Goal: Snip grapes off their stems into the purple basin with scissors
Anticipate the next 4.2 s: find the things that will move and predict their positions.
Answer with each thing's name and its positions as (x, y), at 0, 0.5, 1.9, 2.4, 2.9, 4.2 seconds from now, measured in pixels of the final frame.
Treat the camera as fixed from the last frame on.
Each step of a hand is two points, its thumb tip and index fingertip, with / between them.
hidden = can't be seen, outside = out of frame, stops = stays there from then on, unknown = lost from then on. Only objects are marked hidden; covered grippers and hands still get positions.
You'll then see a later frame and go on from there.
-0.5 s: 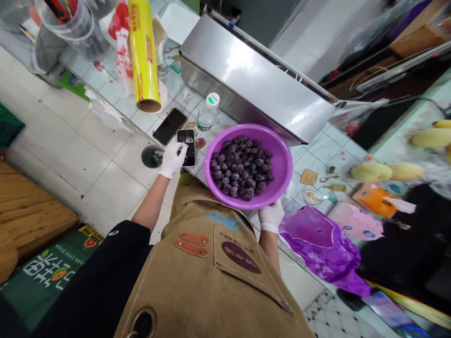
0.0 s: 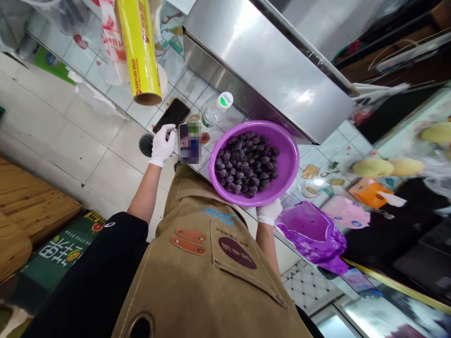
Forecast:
purple basin of grapes: (254, 163) (252, 162) (252, 162) (255, 155) (237, 169) outside
smartphone in a white case: (189, 143) (189, 143) (186, 166) (182, 241) (157, 321) outside
left hand: (172, 133)/(174, 127) (170, 151)/(173, 148) (183, 170)/(183, 169) (228, 157)/(227, 160) (205, 175)/(215, 170) outside
right hand: (257, 195)/(261, 196) (287, 201)/(287, 199) (173, 177)/(198, 167) (166, 227)/(195, 237) (142, 306)/(172, 288) (171, 334)/(184, 333)

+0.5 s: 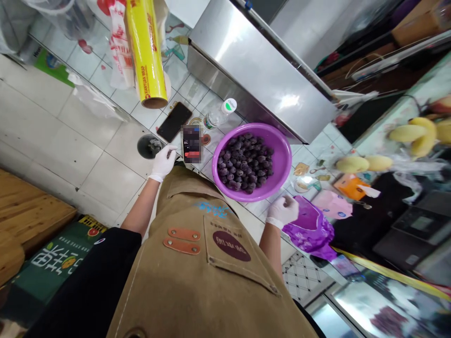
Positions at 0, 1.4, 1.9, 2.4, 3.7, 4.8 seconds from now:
purple basin of grapes: (252, 161) (252, 161) (254, 154) (239, 168) outside hidden
smartphone in a white case: (192, 143) (192, 165) (193, 219) (172, 288) (172, 327) hidden
left hand: (174, 151)/(177, 149) (187, 170)/(186, 169) (230, 157)/(228, 160) (209, 174)/(218, 169) outside unknown
right hand: (283, 196)/(283, 194) (180, 176)/(203, 166) (175, 224)/(203, 232) (154, 301)/(180, 283) (176, 332)/(189, 330) outside

